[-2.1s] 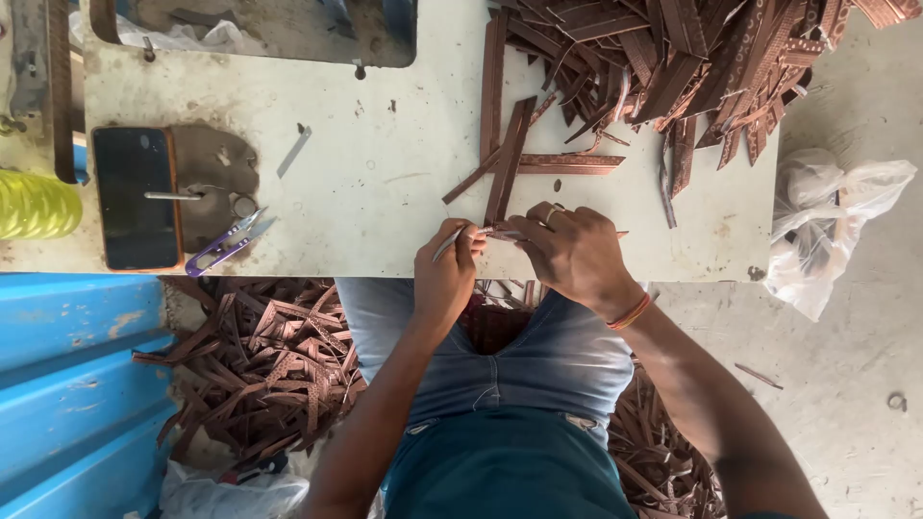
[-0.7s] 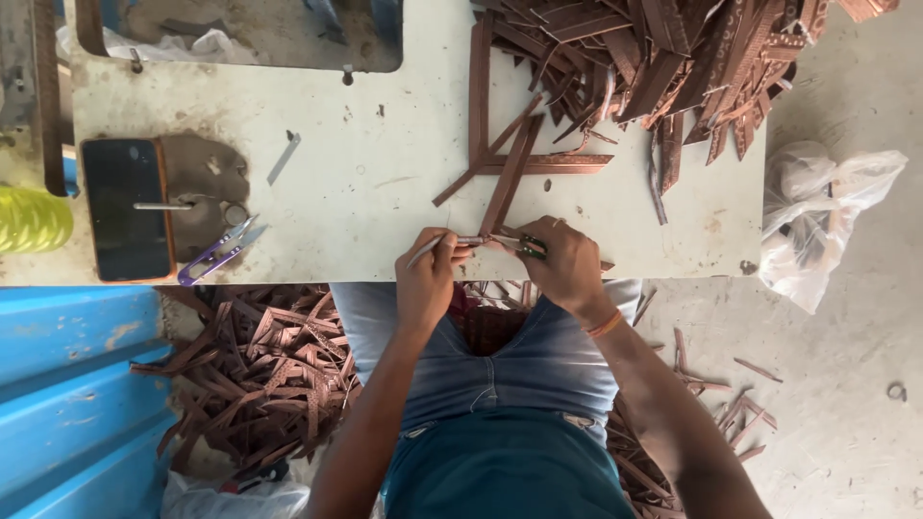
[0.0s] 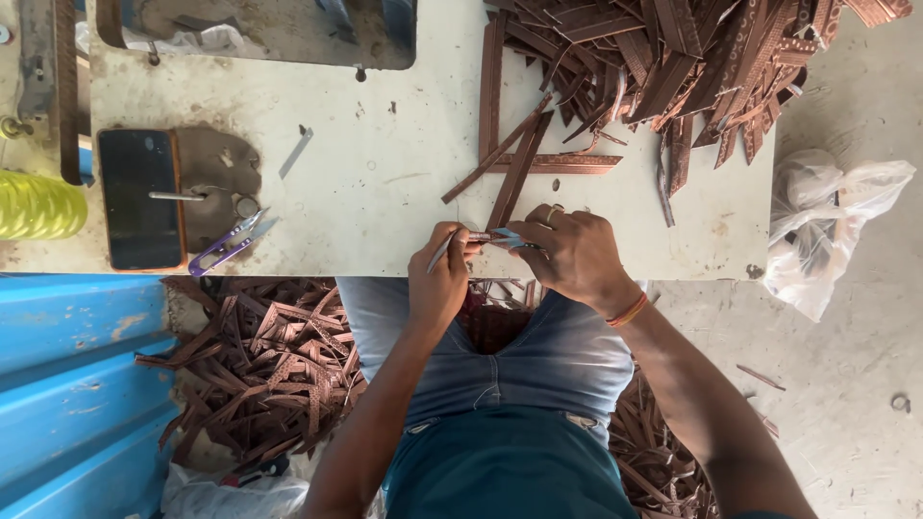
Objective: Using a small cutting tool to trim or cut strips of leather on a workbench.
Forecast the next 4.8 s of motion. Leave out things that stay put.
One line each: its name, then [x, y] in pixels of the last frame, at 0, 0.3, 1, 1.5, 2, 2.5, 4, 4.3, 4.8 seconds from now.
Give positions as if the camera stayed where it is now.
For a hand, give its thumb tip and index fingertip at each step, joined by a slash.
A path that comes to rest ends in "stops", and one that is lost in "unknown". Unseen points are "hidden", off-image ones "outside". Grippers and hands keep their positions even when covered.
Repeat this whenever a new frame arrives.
dark green thread snips: [511, 239] [506, 241] [567, 266] [556, 246] [546, 227] [544, 215] [520, 232] [527, 229] [518, 228]
V-shaped brown leather strap: [513, 183] [514, 184] [547, 225] [250, 428] hidden hidden hidden hidden hidden
V-shaped brown leather strap: [489, 154] [489, 154] [489, 154] [489, 154] [491, 179] [504, 185] [515, 192] stops
thin leather offcut: [441, 249] [440, 250] [411, 253] hidden hidden hidden hidden hidden hidden
left hand: [463, 233]/[467, 234] [460, 232]/[467, 235] [372, 259]/[386, 259] [507, 308]/[503, 320] [493, 225]/[489, 203] [514, 232]/[495, 217] [496, 225]/[496, 223] stops
right hand: [510, 246]/[509, 227] [509, 244]/[510, 237] [577, 258]/[561, 256] [449, 288]/[460, 262] [535, 233]/[542, 215] [532, 222]/[542, 218] [522, 236]/[526, 232] [536, 231]/[532, 227] [527, 235]/[521, 222]

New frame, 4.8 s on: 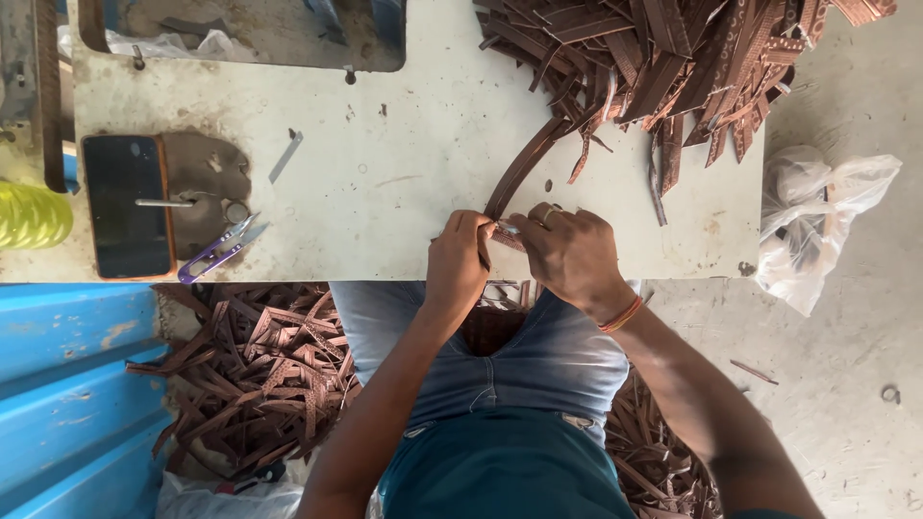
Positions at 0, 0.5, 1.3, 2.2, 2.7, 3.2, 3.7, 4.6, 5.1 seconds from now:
dark green thread snips: [511, 228] [511, 233] [545, 238] [554, 235] [532, 245] [510, 235] [523, 244] [516, 238] [528, 237]
left hand: [489, 224]/[487, 224] [487, 225]/[482, 224] [481, 225]/[477, 229] [483, 227]/[476, 231] [475, 231]/[473, 238] [477, 233]/[475, 232] [474, 231]/[469, 234] stops
right hand: [520, 234]/[514, 221] [518, 237]/[521, 237] [517, 239]/[533, 207] [538, 224]/[536, 218] [520, 250]/[533, 222] [515, 242]/[514, 226] [513, 242]/[522, 228] [522, 247]/[516, 225] [526, 233]/[522, 232]

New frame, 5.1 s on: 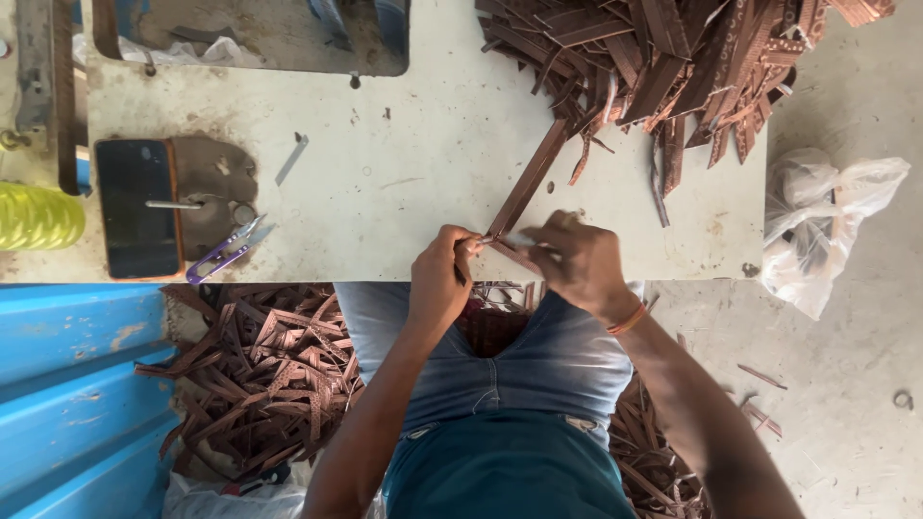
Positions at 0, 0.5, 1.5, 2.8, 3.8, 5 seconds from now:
dark green thread snips: [529, 242] [535, 254] [498, 244] [536, 270] [591, 179] [539, 227]
V-shaped brown leather strap: [516, 202] [514, 205] [497, 200] [526, 223] hidden hidden
V-shaped brown leather strap: hidden hidden hidden hidden [492, 96] [478, 204]
left hand: [470, 241]/[468, 238] [460, 241]/[461, 243] [442, 237]/[443, 237] [360, 234]/[374, 235] [512, 317]/[507, 310] [471, 236]/[460, 221]
right hand: [528, 238]/[524, 237] [521, 255]/[529, 237] [495, 256]/[495, 232] [519, 266]/[530, 261] [558, 179]/[562, 169] [537, 227]/[534, 198]

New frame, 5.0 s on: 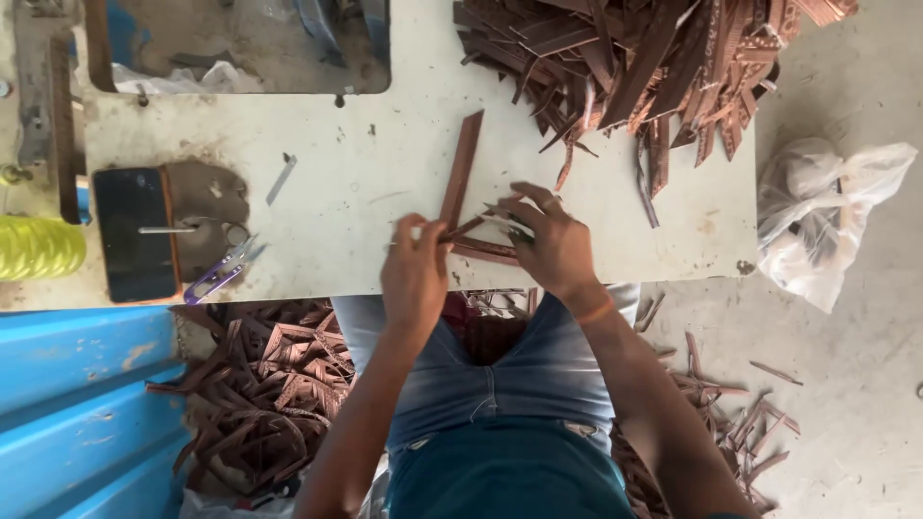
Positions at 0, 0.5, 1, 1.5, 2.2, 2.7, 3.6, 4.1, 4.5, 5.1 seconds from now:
dark green thread snips: [513, 229] [503, 235] [493, 244] [481, 244] [487, 244] [476, 242] [475, 243] [498, 245] [509, 243] [487, 251]
V-shaped brown leather strap: [453, 211] [458, 204] [465, 202] [474, 203] [476, 201] [472, 202] [471, 203] [483, 201] [479, 206] [496, 212]
left hand: [448, 242]/[437, 228] [452, 235]/[446, 236] [450, 235]/[450, 235] [456, 241]/[456, 238] [459, 237]/[454, 238] [455, 242]/[453, 239] [452, 240]/[449, 237] [462, 247]/[458, 238] [459, 245]/[457, 244] [465, 250]/[461, 249]
right hand: [512, 230]/[506, 201] [472, 248]/[479, 228] [488, 254]/[492, 224] [491, 251]/[485, 240] [496, 250]/[495, 242] [488, 245]/[482, 237] [488, 243]/[477, 239] [477, 248]/[496, 231] [496, 251]/[505, 226] [489, 255]/[490, 244]

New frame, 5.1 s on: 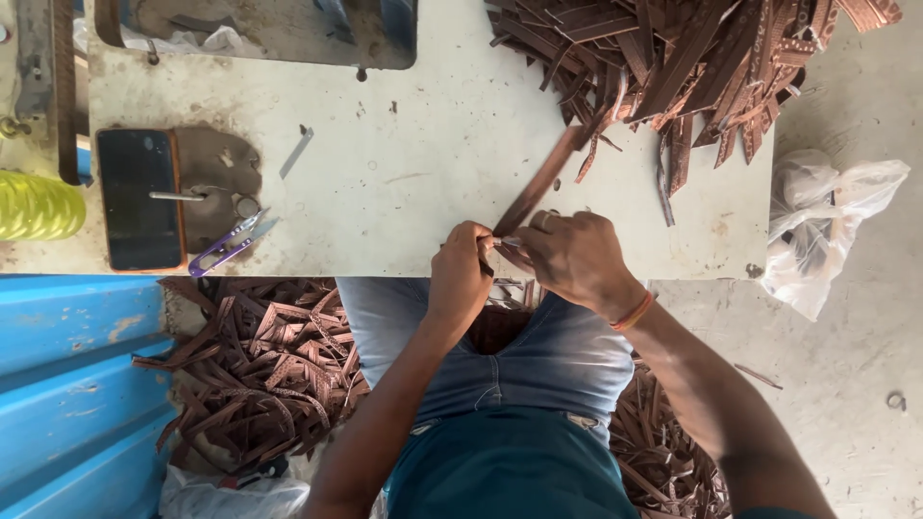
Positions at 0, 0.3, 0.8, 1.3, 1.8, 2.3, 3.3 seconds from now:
dark green thread snips: [512, 242] [524, 243] [510, 243] [510, 245] [531, 252] [514, 248] [529, 274]
V-shaped brown leather strap: [524, 203] [531, 209] [525, 205] [524, 203] [520, 216] [511, 205] [498, 231]
left hand: [487, 239]/[484, 238] [489, 239]/[485, 238] [487, 239]/[485, 237] [483, 235]/[485, 238] [476, 242]/[478, 245] [469, 236]/[468, 240] [455, 266]/[454, 266]
right hand: [514, 247]/[515, 235] [532, 247]/[533, 246] [520, 250]/[523, 244] [520, 251]/[528, 249] [518, 254]/[523, 244] [519, 260]/[523, 236] [512, 276]/[519, 266]

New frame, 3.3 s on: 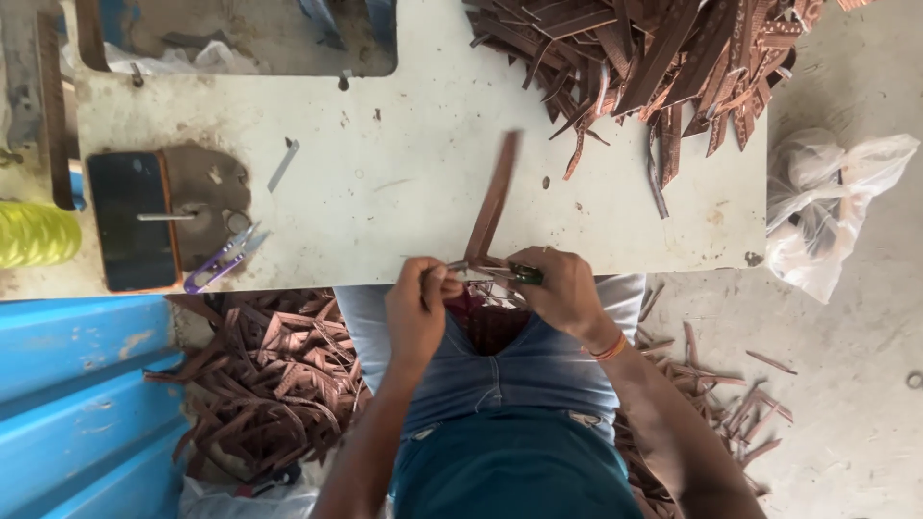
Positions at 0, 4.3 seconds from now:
dark green thread snips: [518, 272] [526, 239]
left hand: [444, 268]/[443, 268] outside
right hand: [501, 275]/[508, 265] [515, 238]/[514, 228]

